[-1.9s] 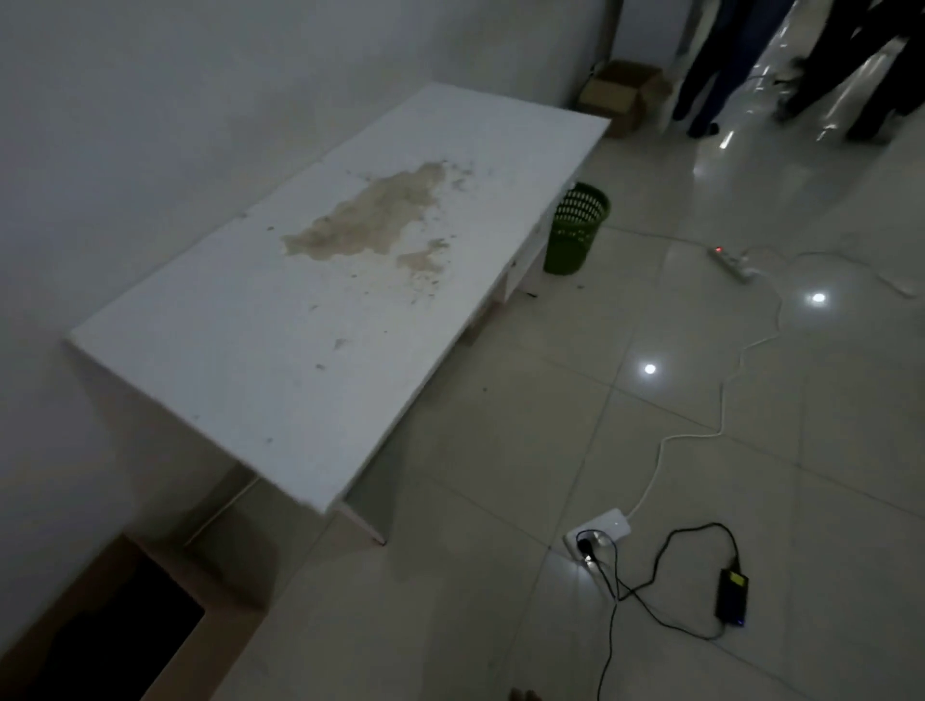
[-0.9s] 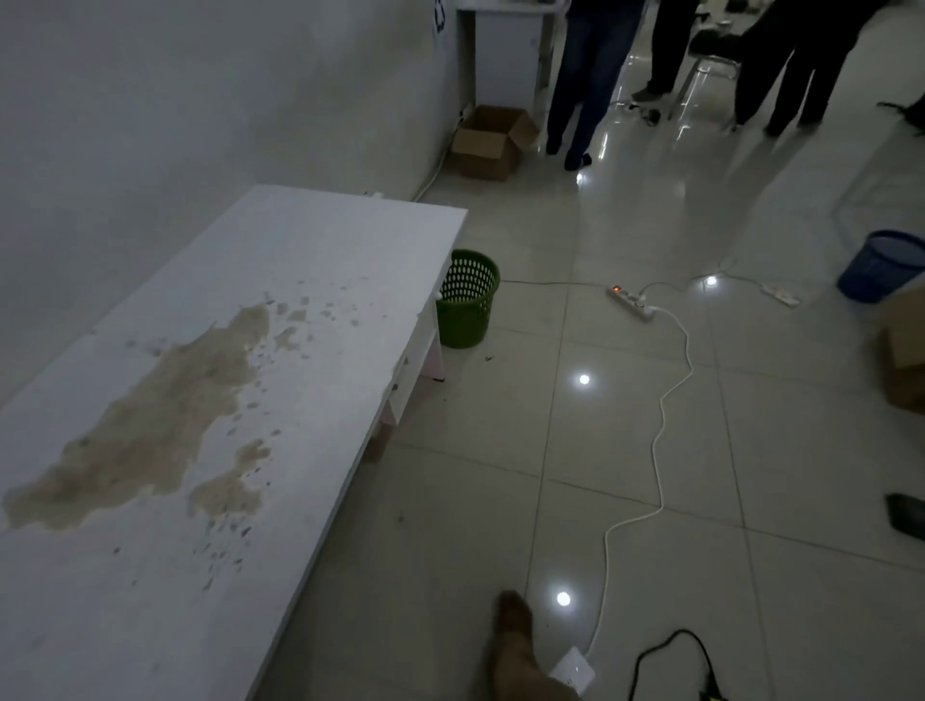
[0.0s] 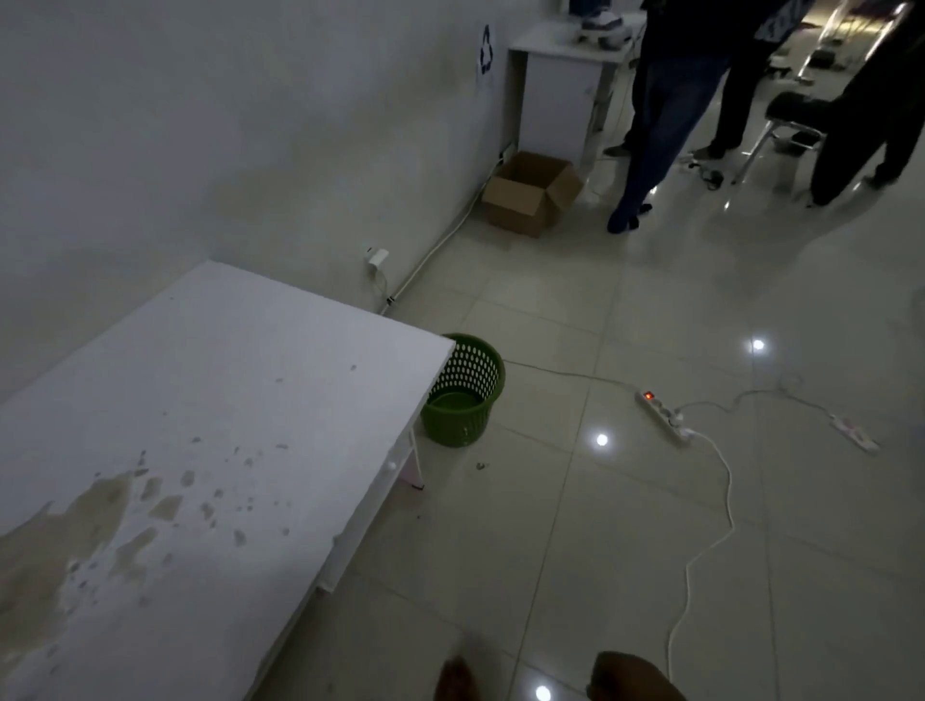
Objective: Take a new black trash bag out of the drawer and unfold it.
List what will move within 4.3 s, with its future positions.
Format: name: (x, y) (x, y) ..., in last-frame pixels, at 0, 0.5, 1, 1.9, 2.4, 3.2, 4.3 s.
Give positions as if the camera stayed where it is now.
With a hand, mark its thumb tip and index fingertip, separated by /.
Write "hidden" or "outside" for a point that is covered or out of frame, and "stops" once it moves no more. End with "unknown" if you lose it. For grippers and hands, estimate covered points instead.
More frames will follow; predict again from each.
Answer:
white desk drawer: (371, 503) hidden hidden (417, 485) (435, 499) (428, 467) hidden
new black trash bag: hidden hidden hidden (406, 473) (426, 473) (373, 519) (432, 409)

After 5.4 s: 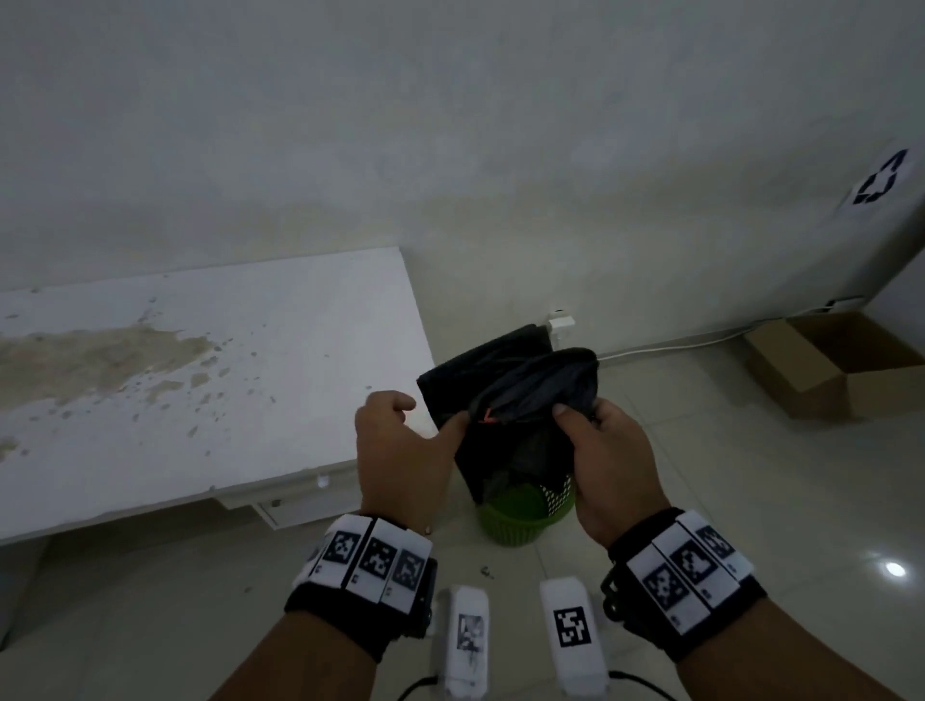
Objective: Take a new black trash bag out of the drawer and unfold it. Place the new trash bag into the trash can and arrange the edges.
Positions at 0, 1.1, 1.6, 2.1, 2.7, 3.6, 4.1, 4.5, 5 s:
new black trash bag: (510, 405) (606, 349) (599, 260) (586, 359) (562, 447) (540, 466) (519, 446) (515, 453) (524, 467)
left hand: (462, 413)/(423, 405) (591, 287)/(603, 285) (551, 235)/(562, 235) (537, 352)/(548, 350) (507, 427)/(518, 430) (491, 447)/(498, 451) (481, 421)/(478, 425) (475, 429)/(452, 427) (484, 458)/(473, 473)
right hand: (558, 405)/(549, 397) (602, 310)/(611, 298) (679, 239)/(676, 243) (657, 355)/(650, 348) (595, 419)/(606, 428) (596, 446)/(583, 449) (570, 414)/(553, 416) (561, 420)/(554, 427) (552, 447)/(569, 459)

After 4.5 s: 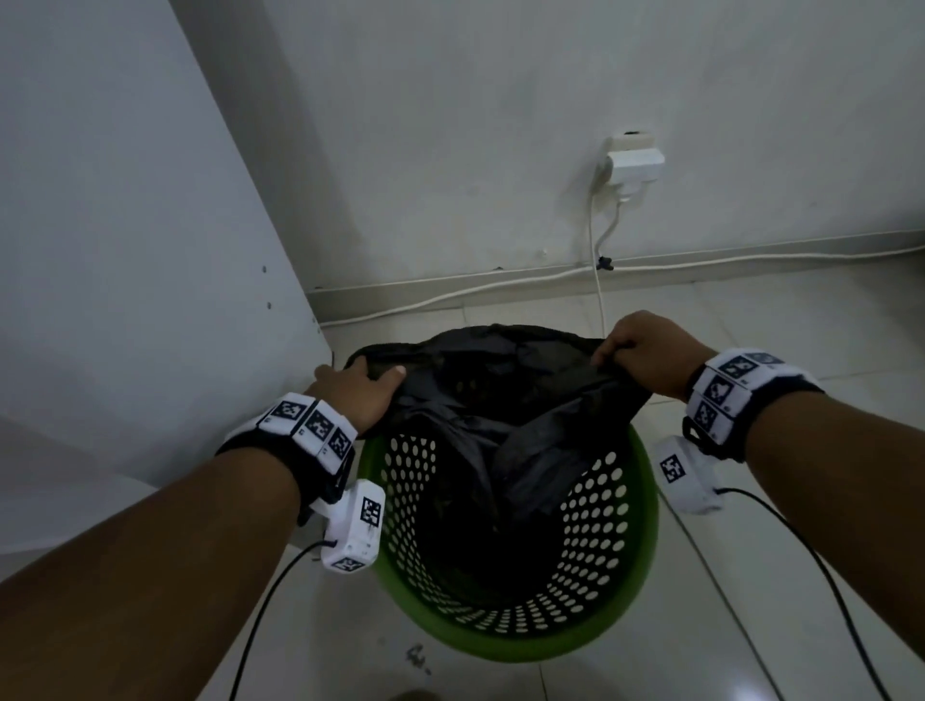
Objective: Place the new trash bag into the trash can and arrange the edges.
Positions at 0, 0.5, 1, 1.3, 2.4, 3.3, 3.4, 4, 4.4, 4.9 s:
new black trash bag: (499, 426) (516, 464) (518, 505) (515, 478) (515, 493) (516, 527) (518, 536) (515, 498) (524, 502) (498, 465)
left hand: (404, 365)/(362, 357) (412, 437)/(393, 466) (394, 552)/(392, 587) (394, 554)/(398, 565) (355, 514)/(375, 494) (433, 580)/(424, 555) (434, 585)/(436, 553) (425, 540)/(403, 543) (429, 556)/(425, 556) (465, 547)/(439, 534)
right hand: (619, 360)/(598, 375) (588, 427)/(627, 455) (633, 518)/(644, 548) (630, 535)/(624, 530) (677, 497)/(663, 486) (644, 532)/(631, 533) (642, 537)/(616, 550) (656, 523)/(609, 521) (617, 577)/(596, 577) (568, 573)/(557, 563)

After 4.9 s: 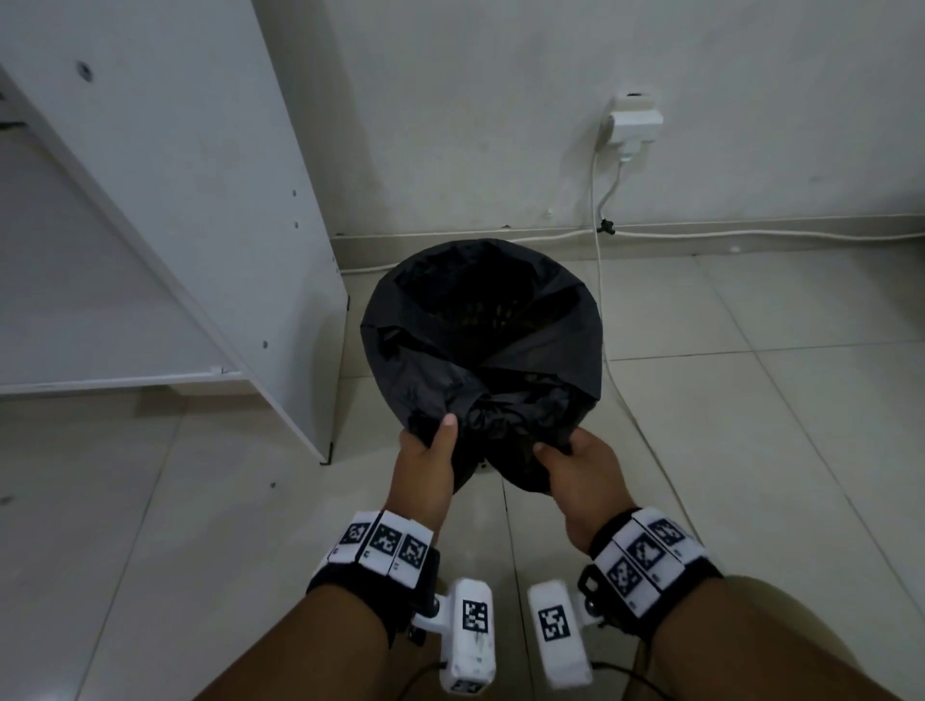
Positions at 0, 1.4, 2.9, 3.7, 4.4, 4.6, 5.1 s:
new black trash bag: (484, 354) (474, 349) (468, 349) stops
green perforated trash can: (483, 379) (462, 385) (457, 387) (452, 397) stops
left hand: (450, 413)/(430, 416) (466, 444)/(469, 436) (435, 445)/(443, 435) (437, 455)/(443, 455) (457, 465)/(454, 462) (461, 456)/(467, 471) (443, 461)/(451, 473)
right hand: (538, 447)/(530, 439) (469, 462)/(464, 463) (501, 448)/(495, 455) (509, 459)/(490, 457) (457, 464)/(449, 457) (465, 466)/(456, 467) (469, 458)/(474, 471)

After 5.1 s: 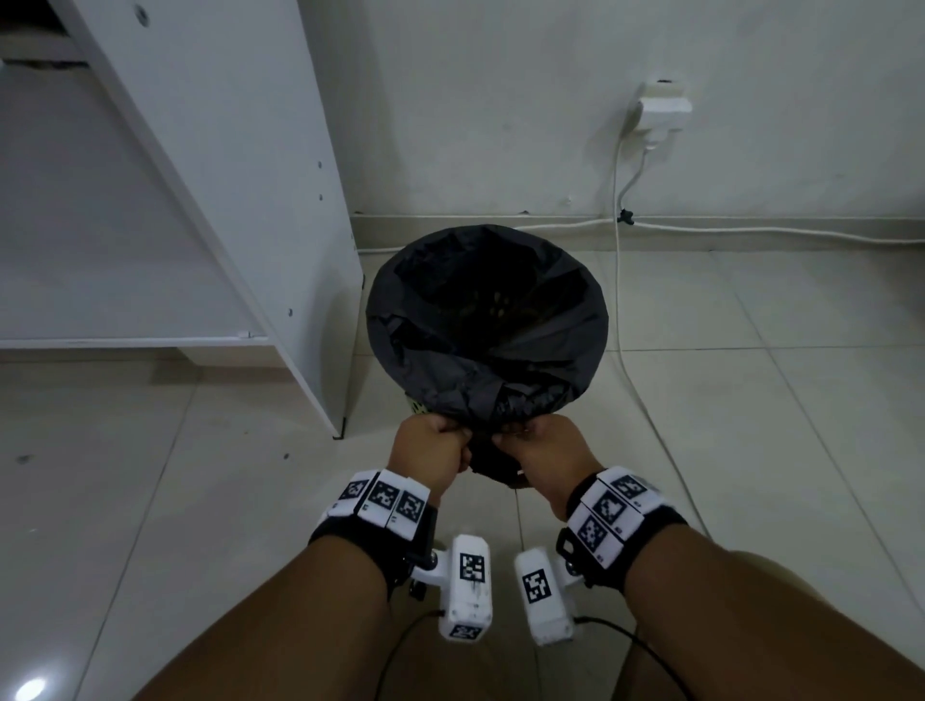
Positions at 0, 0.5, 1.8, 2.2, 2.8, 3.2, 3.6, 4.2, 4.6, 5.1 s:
new black trash bag: (487, 330) (486, 330) (476, 323) (469, 319) (492, 328) (493, 326) (496, 323) stops
left hand: (462, 436)/(471, 447) (480, 448)/(490, 435) (469, 425)/(465, 435) (448, 424)/(441, 419) (417, 401)/(406, 392) (410, 399)/(413, 397) (444, 381)/(444, 385) (437, 378)/(442, 403) (439, 376)/(443, 408) (440, 378)/(426, 367)
right hand: (490, 433)/(493, 447) (496, 442)/(491, 435) (503, 445)/(473, 422) (535, 408)/(542, 353) (497, 429)/(510, 421) (494, 428)/(509, 420) (489, 425)/(505, 416) stops

